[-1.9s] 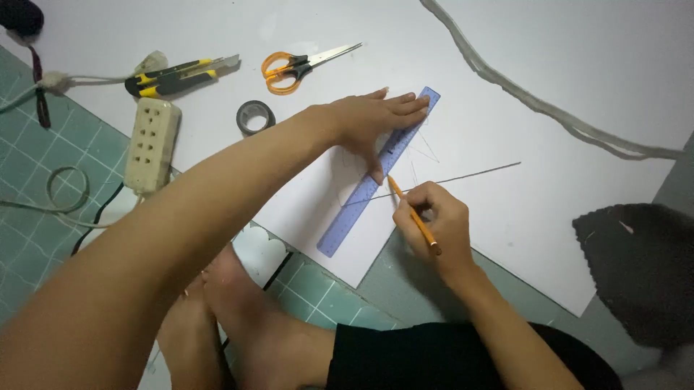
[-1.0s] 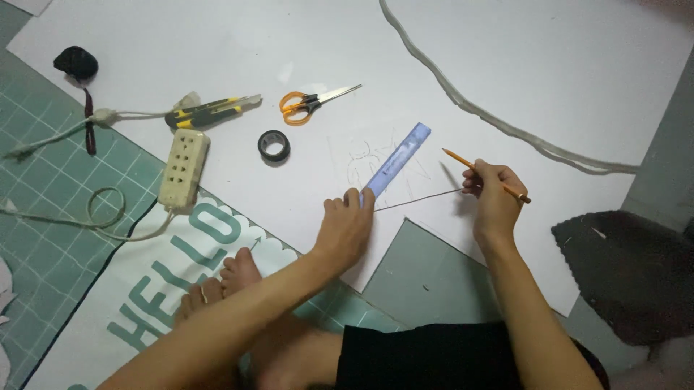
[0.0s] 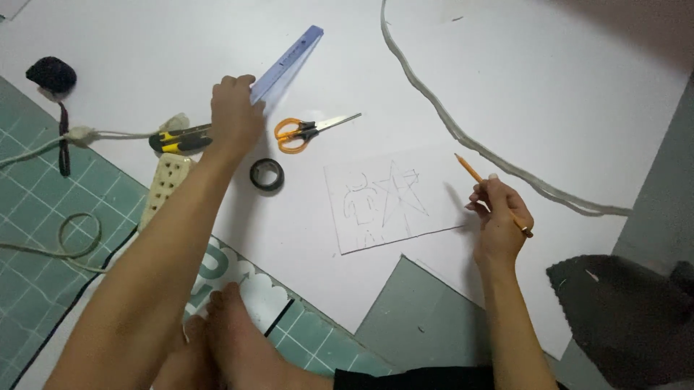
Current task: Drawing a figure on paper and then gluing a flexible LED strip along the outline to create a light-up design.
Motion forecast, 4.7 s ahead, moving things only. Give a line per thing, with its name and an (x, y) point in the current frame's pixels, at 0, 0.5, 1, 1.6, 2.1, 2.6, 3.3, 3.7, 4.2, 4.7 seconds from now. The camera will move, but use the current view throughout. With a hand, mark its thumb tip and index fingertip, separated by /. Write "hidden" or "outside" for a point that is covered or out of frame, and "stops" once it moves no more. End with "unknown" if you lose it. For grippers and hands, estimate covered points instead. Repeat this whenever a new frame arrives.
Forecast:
blue plastic ruler: (278, 74) (246, 130) stops
orange pencil: (493, 195) (485, 197) (298, 27) (284, 91) (291, 126) stops
white flexible LED strip: (428, 95) (428, 95) (428, 95) (428, 95) (428, 95) (380, 90) (353, 170) (340, 138) (384, 171) (372, 159)
left hand: (260, 105)/(251, 82) (453, 167)/(448, 167) (305, 38)/(312, 35) (317, 102)/(317, 79) (350, 180)/(351, 167) (490, 172)/(513, 153) (455, 113)/(415, 121) (300, 154)/(312, 121) (360, 219)/(373, 179) (367, 225)/(379, 221)
right hand: (494, 177)/(484, 185) (477, 192)/(472, 176) (499, 184)/(491, 186) (497, 192)/(481, 184) (500, 197)/(491, 182) (559, 179)/(555, 174) (684, 198)/outside (476, 242)/(471, 206) (403, 261)/(415, 227) (311, 292)/(304, 246)

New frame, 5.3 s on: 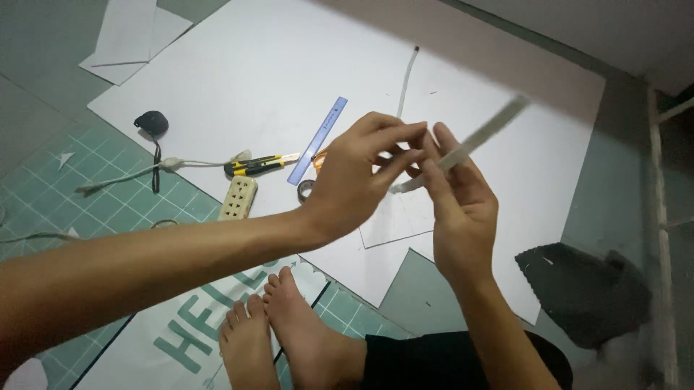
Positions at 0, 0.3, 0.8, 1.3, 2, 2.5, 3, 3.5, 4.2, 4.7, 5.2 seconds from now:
white flexible LED strip: (410, 185) (423, 202) (416, 220) (420, 223) (457, 170) (516, 131) (484, 173) (463, 198) (495, 259) (484, 271) (476, 264)
left hand: (416, 149)/(427, 121) (443, 178)/(453, 157) (442, 178)/(444, 163) (443, 175)/(431, 176) (503, 113)/(499, 129) (391, 142)/(420, 131) (360, 156)/(365, 149) (355, 159)/(366, 146) (408, 202)/(412, 202) (403, 193)/(407, 187) (383, 188)/(391, 183)
right hand: (432, 167)/(440, 129) (472, 194)/(476, 142) (460, 217)/(471, 159) (452, 224)/(470, 166) (435, 189)/(429, 168) (561, 120)/(559, 118) (532, 154)/(551, 135) (472, 211)/(478, 206) (418, 235)/(432, 201) (421, 219)/(423, 216) (418, 219)/(418, 216)

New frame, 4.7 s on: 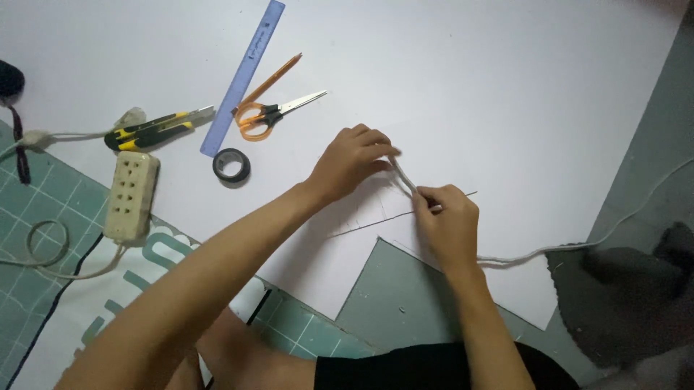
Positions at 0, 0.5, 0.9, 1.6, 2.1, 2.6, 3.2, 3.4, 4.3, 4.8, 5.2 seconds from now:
white flexible LED strip: (499, 261) (489, 250) (500, 248) (522, 250) outside (47, 88) outside outside (177, 121) (185, 144) (40, 317)
dark gray cloth: (623, 298) (623, 298) (623, 298) (623, 298) (623, 298) (266, 282) (581, 204) (661, 221) (615, 240) stops
left hand: (391, 165)/(395, 157) (366, 158)/(376, 150) (386, 177)/(392, 164) (517, 232)/(515, 234) outside (213, 336)/(203, 323) (214, 332)/(208, 324) (214, 330)/(204, 318) (148, 109)/(155, 130) (151, 138)/(168, 152) (208, 203)/(207, 218)
right hand: (417, 196)/(420, 191) (414, 194)/(414, 190) (424, 188)/(424, 182) (583, 114)/(607, 95) outside (276, 336)/(276, 246) (641, 251)/(661, 231) outside (354, 252)/(353, 237) (396, 293)/(397, 274) (370, 214)/(380, 174)

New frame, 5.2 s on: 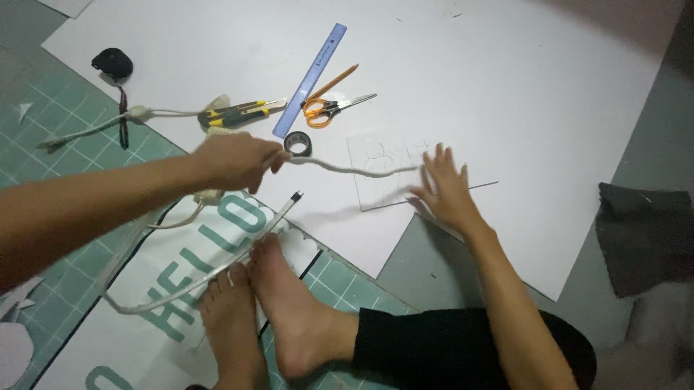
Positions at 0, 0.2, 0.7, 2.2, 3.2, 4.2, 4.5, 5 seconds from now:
white flexible LED strip: (141, 227) (308, 163) (231, 115) (260, 153) hidden (246, 137) (205, 110) (202, 96)
small white board with sketch: (414, 165) (421, 158) (424, 136) (420, 181) (404, 170) stops
beige power strip: (208, 195) (208, 195) (208, 195) (229, 124) hidden (170, 86) stops
white glue bottle: hidden hidden hidden hidden outside (547, 209) (455, 132) (432, 166)
left hand: (278, 155)/(272, 170) (289, 162)/(278, 167) (371, 167)/(371, 159) (229, 128)/(235, 118) (399, 166)/(408, 151) (358, 148)/(360, 134) (366, 150)/(373, 139) (344, 116)/(343, 106)
right hand: (412, 189)/(424, 154) (405, 189)/(419, 160) (407, 176)/(427, 156) (408, 213)/(400, 189) outside (512, 222)/(583, 201) (432, 147)/(472, 116) (421, 185)/(435, 150)

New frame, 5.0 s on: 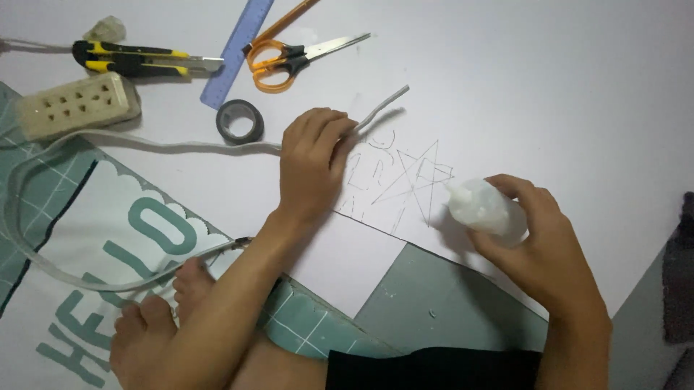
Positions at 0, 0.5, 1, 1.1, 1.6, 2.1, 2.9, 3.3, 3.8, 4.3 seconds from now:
white flexible LED strip: (125, 135) (138, 131) (134, 130) (134, 131) (132, 129) (136, 127) (139, 123) stops
white glue bottle: (486, 208) (485, 211) (481, 209) (480, 210) (477, 209) (475, 210) (451, 214) (442, 213) stops
left hand: (355, 138)/(353, 124) (361, 137)/(361, 123) (363, 136)/(362, 123) (363, 136)/(362, 123) (362, 135)/(362, 123) (362, 137)/(363, 124) (367, 134)/(369, 120) stops
right hand: (473, 241)/(490, 185) (471, 243)/(485, 189) (470, 242)/(478, 187) (470, 242)/(478, 187) (467, 242)/(475, 186) (466, 241)/(472, 187) (442, 245)/(445, 189) (437, 246)/(437, 188) stops

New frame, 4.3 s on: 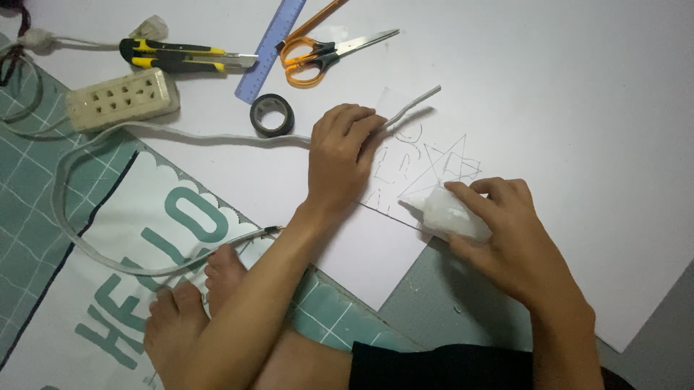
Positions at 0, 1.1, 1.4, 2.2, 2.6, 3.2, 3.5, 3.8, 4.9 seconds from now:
white flexible LED strip: (163, 129) (162, 129) (165, 129) (189, 130) (207, 131) (205, 102) (192, 101) (186, 96) (185, 91)
white glue bottle: (454, 213) (480, 207) (495, 200) outside outside outside stops
left hand: (383, 133)/(383, 122) (383, 132)/(382, 120) (383, 130)/(384, 119) (379, 137)/(385, 125) (382, 155)/(391, 145) (378, 166)/(401, 157) (384, 162)/(398, 158) (385, 162)/(395, 161) (389, 165)/(394, 168)
right hand: (451, 245)/(448, 187) (471, 241)/(476, 184) (482, 233)/(494, 172) (659, 224)/outside (676, 269)/outside (600, 247)/(612, 231) (450, 155)/(449, 147) (456, 155)/(448, 152) (450, 150)/(443, 150)

